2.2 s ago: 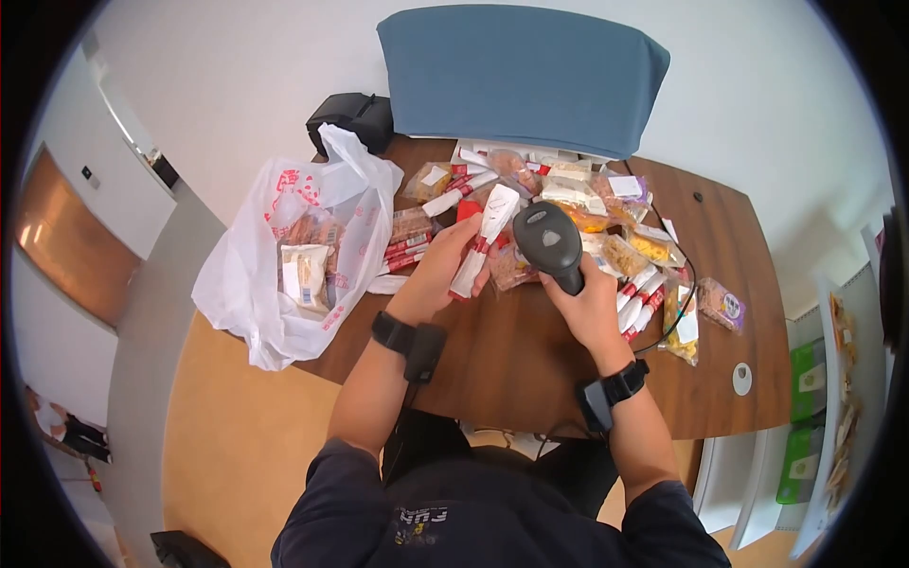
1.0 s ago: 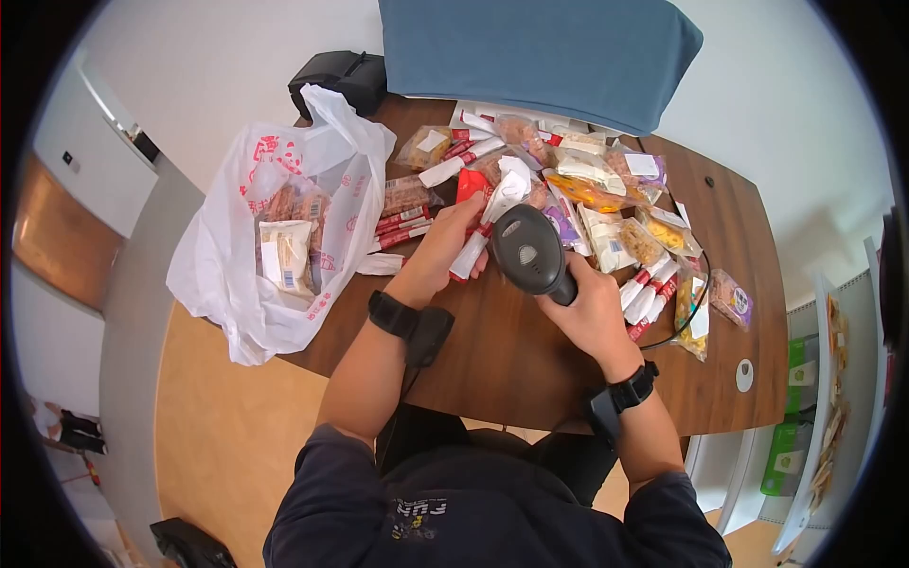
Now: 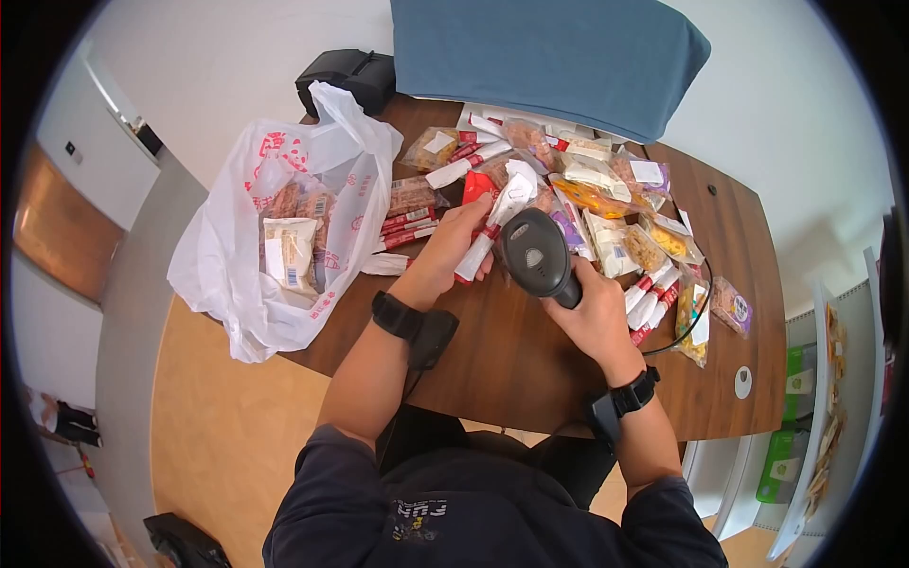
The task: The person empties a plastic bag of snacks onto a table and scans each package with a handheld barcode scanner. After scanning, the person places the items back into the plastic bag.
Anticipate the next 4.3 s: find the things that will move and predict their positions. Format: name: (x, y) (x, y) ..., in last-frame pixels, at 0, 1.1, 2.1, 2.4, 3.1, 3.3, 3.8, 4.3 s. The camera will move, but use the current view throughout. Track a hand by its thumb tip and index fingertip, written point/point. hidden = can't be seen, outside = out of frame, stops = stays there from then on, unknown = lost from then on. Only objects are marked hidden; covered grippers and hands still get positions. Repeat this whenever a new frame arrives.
red and white snack stick with label: (493, 226) (308, 191) stops
red and white snack stick with label: (388, 264) (442, 268) (473, 214) (500, 215) (457, 186) (334, 174) (319, 198) (319, 198)
red and white snack stick: (408, 234) (408, 234) (408, 234) (408, 234) (408, 234) (408, 234) (408, 234) (442, 227)
left hand: (486, 193)/(502, 224) (444, 255)/(444, 236) (468, 220)/(472, 217) (496, 200)/(520, 214) (446, 173)/(483, 175) (304, 166)/(342, 145) (417, 165)/(428, 176) (440, 233)/(428, 223)

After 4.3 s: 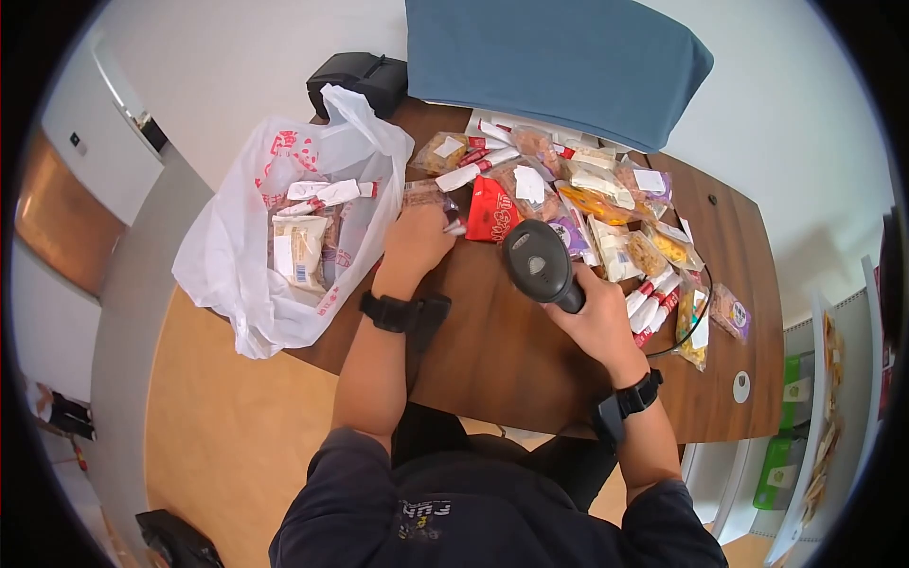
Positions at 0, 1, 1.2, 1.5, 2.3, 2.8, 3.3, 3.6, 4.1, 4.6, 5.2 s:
red and white snack stick: (452, 229) (488, 246) (488, 245) (488, 246) (489, 245) (465, 221) (276, 201) stops
red snack stick with white strip: (415, 225) (415, 225) (415, 225) (415, 225) (415, 225) (415, 225) (415, 225) (434, 241) (462, 265) (472, 272) (472, 270)
left hand: (448, 235)/(436, 225) (497, 197)/(495, 210) (498, 198)/(497, 210) (498, 198)/(496, 210) (498, 200)/(497, 208) (462, 178)/(477, 193) (377, 156)/(401, 156) (438, 214)/(435, 206) (498, 212)/(490, 223) (498, 199)/(513, 233) (496, 193)/(514, 230)

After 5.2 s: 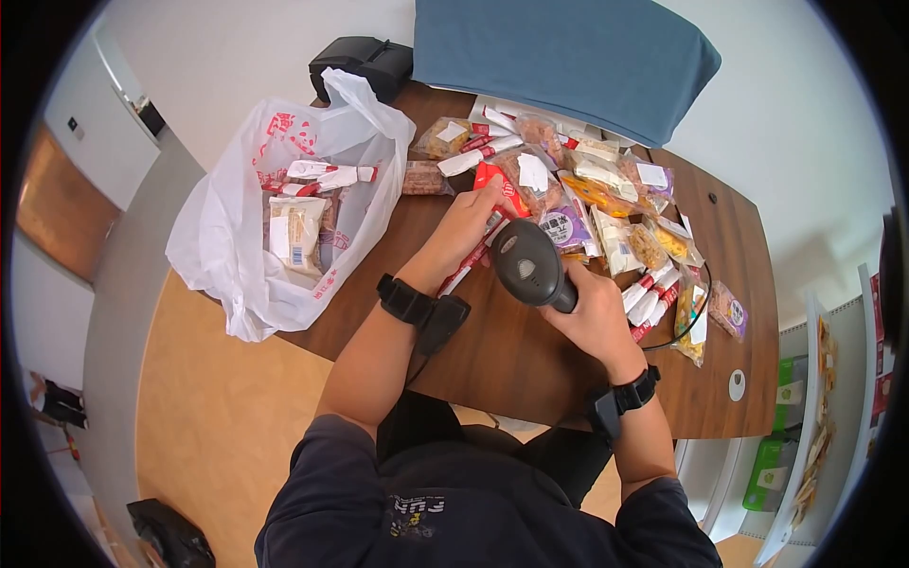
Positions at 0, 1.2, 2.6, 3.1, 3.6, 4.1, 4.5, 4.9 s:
black handheld barcode scanner: (533, 266) (524, 270) (563, 244) (563, 240) (553, 247) stops
red snack stick with white strip: (473, 256) (345, 246) stops
clear packet of brown snack: (425, 177) (437, 180) (438, 248) (472, 216) (528, 195) (530, 196) (532, 196) (382, 126)
left hand: (500, 179)/(517, 217) (419, 163)/(434, 146) (504, 269)/(516, 210) (460, 249)/(457, 191) (526, 232)/(531, 172) (528, 233)/(530, 172) (526, 236)/(529, 176) (392, 148)/(348, 128)
right hand: (540, 302)/(553, 269) (535, 308)/(546, 274) (557, 284)/(575, 259) (562, 278)/(580, 247) (555, 287)/(573, 257) (552, 292)/(570, 260) stops

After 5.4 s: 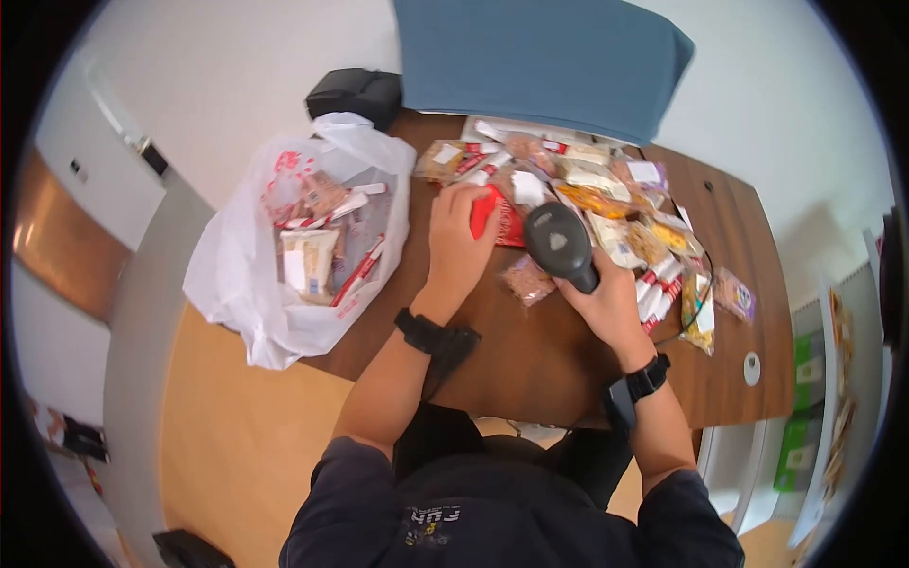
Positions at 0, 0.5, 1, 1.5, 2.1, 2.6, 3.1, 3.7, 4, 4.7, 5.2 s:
black handheld barcode scanner: (560, 246) (581, 232) (559, 246) (543, 261) (544, 259) (538, 264) (537, 263) (536, 264) (570, 239) (569, 241) (560, 245)
brown snack packet with purple label: (530, 277) (547, 265) (492, 198) (511, 202) (474, 180) (388, 184) (324, 191) stops
white-wrapped red snack stick: (487, 172) (487, 172) (487, 172) (487, 172) (487, 172) (487, 172) (487, 172) (463, 172) (516, 188) (525, 195) (321, 148)
left hand: (503, 220)/(482, 185) (536, 298)/(534, 232) (466, 191)/(504, 205) (479, 199)/(515, 214) (441, 182)/(485, 182) (315, 205)/(340, 182) (474, 204)/(444, 180) (424, 181)/(447, 191) (455, 184)/(481, 198) (467, 188)/(494, 203) (327, 188)/(337, 172)
right hand: (558, 280)/(577, 255) (574, 267)/(594, 246) (563, 286)/(580, 254) (554, 298)/(567, 264) (553, 297)/(565, 263) (548, 299)/(559, 266) (548, 299)/(559, 263) (548, 298)/(558, 263) (570, 276)/(587, 250) (569, 277)/(588, 252) (559, 280)/(579, 255)

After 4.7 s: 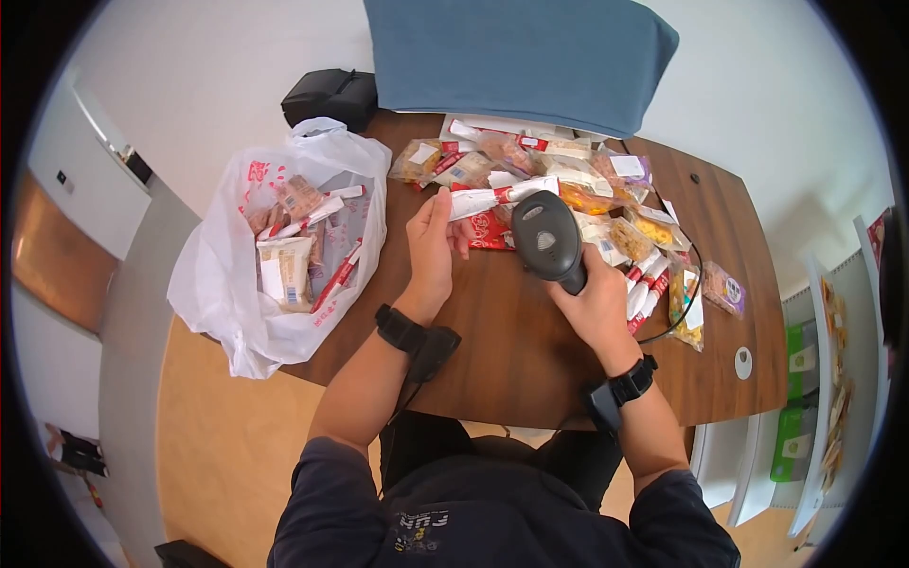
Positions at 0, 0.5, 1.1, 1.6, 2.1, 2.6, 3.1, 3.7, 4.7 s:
black handheld barcode scanner: (548, 240) (540, 244) (542, 242) (542, 243) (519, 265) (517, 269) (520, 266) (520, 262) (539, 244)
white-wrapped red snack stick: (501, 195) (292, 154) (284, 217) (284, 217) (284, 217) (284, 217) (284, 217) hidden hidden
red snack packet: (487, 230) (487, 230) (487, 230) (472, 221) (468, 227) (480, 239) (476, 239) (271, 221) (278, 217)
clear snack packet with white sticker: (506, 194) (506, 194) (506, 194) (506, 194) (506, 194) (506, 194) (506, 194) (506, 194) (501, 212)
left hand: (440, 189)/(469, 204) (300, 194)/(309, 178) (420, 181)/(422, 187) (446, 205)/(453, 208) (446, 195)/(455, 197) (469, 208)/(477, 212) (462, 204)/(469, 211) (268, 203)/(235, 203) (474, 210)/(482, 218)
right hand: (549, 278)/(569, 251) (539, 281)/(560, 255) (541, 278)/(563, 251) (543, 281)/(561, 251) (529, 300)/(540, 266) (530, 305)/(539, 269) (528, 303)/(540, 268) (526, 299)/(540, 268) (539, 283)/(559, 251)

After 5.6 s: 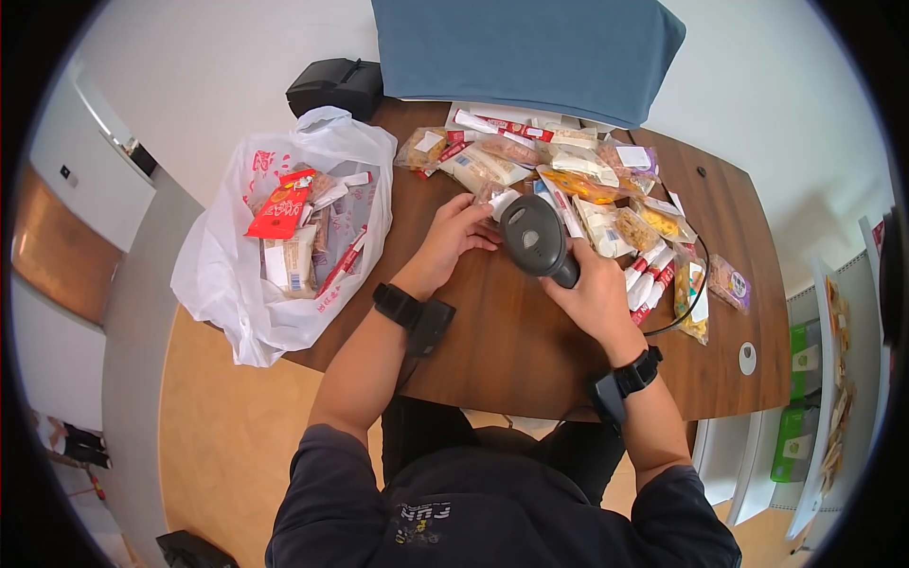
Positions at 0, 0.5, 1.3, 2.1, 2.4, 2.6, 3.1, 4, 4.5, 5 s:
clear snack packet with white sticker: (503, 203) (480, 191) (364, 155) (343, 181) stops
cream packet of yellow cake: (481, 169) (481, 169) (481, 169) (481, 169) (481, 169) (480, 167) (474, 164) (481, 185) (488, 190) (494, 190)
left hand: (486, 204)/(493, 205) (449, 187)/(461, 191) (334, 167)/(328, 167) (431, 179)/(412, 166) (488, 194)/(450, 167) (495, 177)/(443, 145) (491, 176)/(452, 147) (459, 181)/(485, 173) (496, 209)/(494, 179) (493, 207)/(481, 158)

